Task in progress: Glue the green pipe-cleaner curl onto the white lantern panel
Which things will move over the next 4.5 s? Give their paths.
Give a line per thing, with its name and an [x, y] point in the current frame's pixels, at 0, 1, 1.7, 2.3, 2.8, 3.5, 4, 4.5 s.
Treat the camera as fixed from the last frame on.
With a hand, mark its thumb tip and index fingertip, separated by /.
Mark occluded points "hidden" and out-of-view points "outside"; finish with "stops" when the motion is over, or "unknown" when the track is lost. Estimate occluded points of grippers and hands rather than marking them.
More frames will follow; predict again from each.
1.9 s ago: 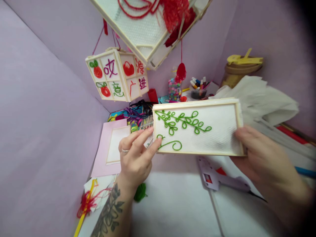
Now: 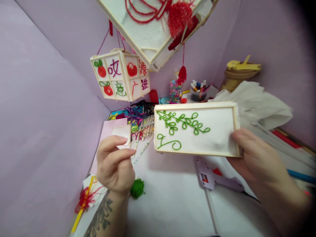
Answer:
white lantern panel with green vine: [197, 129] [187, 135] [186, 137] [184, 142] [187, 139] [187, 139] [177, 157] [161, 153]
right hand: [226, 130]/[221, 123] [213, 134]/[208, 128] [211, 136]/[206, 129] [211, 142]/[208, 130] [212, 139]/[207, 129] [212, 139]/[207, 129] [204, 145]/[198, 139] unknown

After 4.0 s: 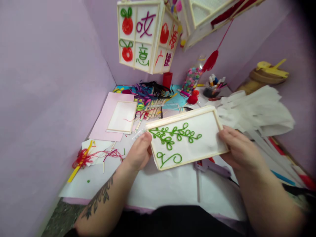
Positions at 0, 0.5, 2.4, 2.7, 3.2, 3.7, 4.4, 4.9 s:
white lantern panel with green vine: [187, 137] [171, 130] [190, 122] [176, 129] [164, 125] stops
lilac hot glue gun: [212, 167] [212, 167] [212, 167] [212, 167] [212, 167] [212, 167] [212, 167] [207, 162]
left hand: [151, 131]/[164, 131] [144, 127]/[157, 122] [158, 141]/[162, 129] [153, 137]/[153, 124] [143, 130]/[146, 119] [144, 131]/[147, 120] [144, 131]/[148, 119] [143, 130]/[145, 118]

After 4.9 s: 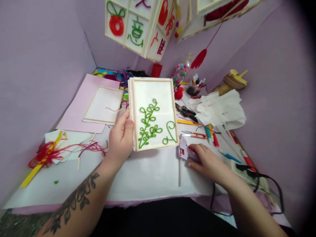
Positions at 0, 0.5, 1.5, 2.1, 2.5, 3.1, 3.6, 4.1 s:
lilac hot glue gun: [188, 151] [217, 159] [190, 155] [190, 154] [190, 154] [197, 154] [194, 150] [185, 150]
right hand: [189, 160]/[188, 149] [217, 175]/[197, 151] [182, 163]/[180, 158] [183, 161]/[182, 159] [184, 161]/[182, 157] [190, 163]/[191, 162] [195, 156]/[192, 144] [185, 145]/[182, 143]

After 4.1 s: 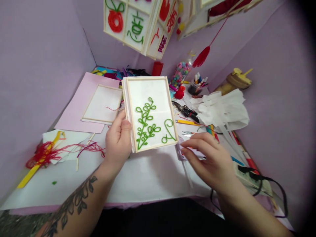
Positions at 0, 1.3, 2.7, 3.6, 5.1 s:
orange thread snips: [190, 134] [200, 135] [195, 150] [188, 148] [180, 168]
left hand: [129, 118]/[132, 108] [131, 121]/[132, 109] [134, 126]/[134, 110] stops
right hand: [186, 147]/[183, 145] [201, 135]/[199, 133] [186, 150]/[185, 148] [182, 149]/[183, 145] [179, 161]/[175, 169]

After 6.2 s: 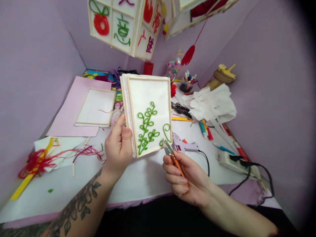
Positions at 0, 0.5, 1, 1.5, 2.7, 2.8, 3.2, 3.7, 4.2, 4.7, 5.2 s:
white lantern panel with green vine: [147, 115] [147, 115] [147, 115] [141, 113] [141, 112] [140, 112] [140, 111] [142, 114] stops
orange thread snips: [174, 161] [175, 161] [176, 158] [194, 130] hidden hidden hidden [196, 136] stops
left hand: [128, 128]/[126, 111] [128, 129]/[127, 112] [129, 129]/[126, 112] [123, 124]/[122, 110] [122, 124]/[121, 110] [123, 125]/[122, 110] [122, 125]/[121, 110] [125, 128]/[124, 113] stops
right hand: [171, 154]/[169, 161] [169, 152]/[169, 161] [171, 151]/[171, 164] [192, 134]/[191, 129] [165, 138]/[159, 141] [165, 138]/[159, 141] [169, 143]/[165, 141] [167, 140]/[172, 133] [161, 142]/[171, 130] [163, 141]/[172, 131] [164, 139]/[171, 130]

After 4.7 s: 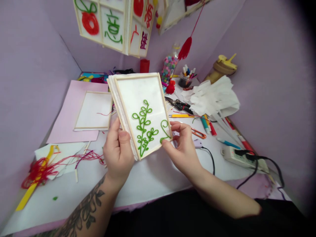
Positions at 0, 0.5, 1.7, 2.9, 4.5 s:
left hand: [125, 131]/[121, 114] [124, 131]/[121, 114] [124, 131]/[121, 115] [124, 131]/[121, 115] [119, 120]/[121, 109]
right hand: [165, 141]/[173, 130] [165, 139]/[172, 130] [164, 141]/[171, 129] [164, 140]/[171, 129] [165, 148]/[160, 148]

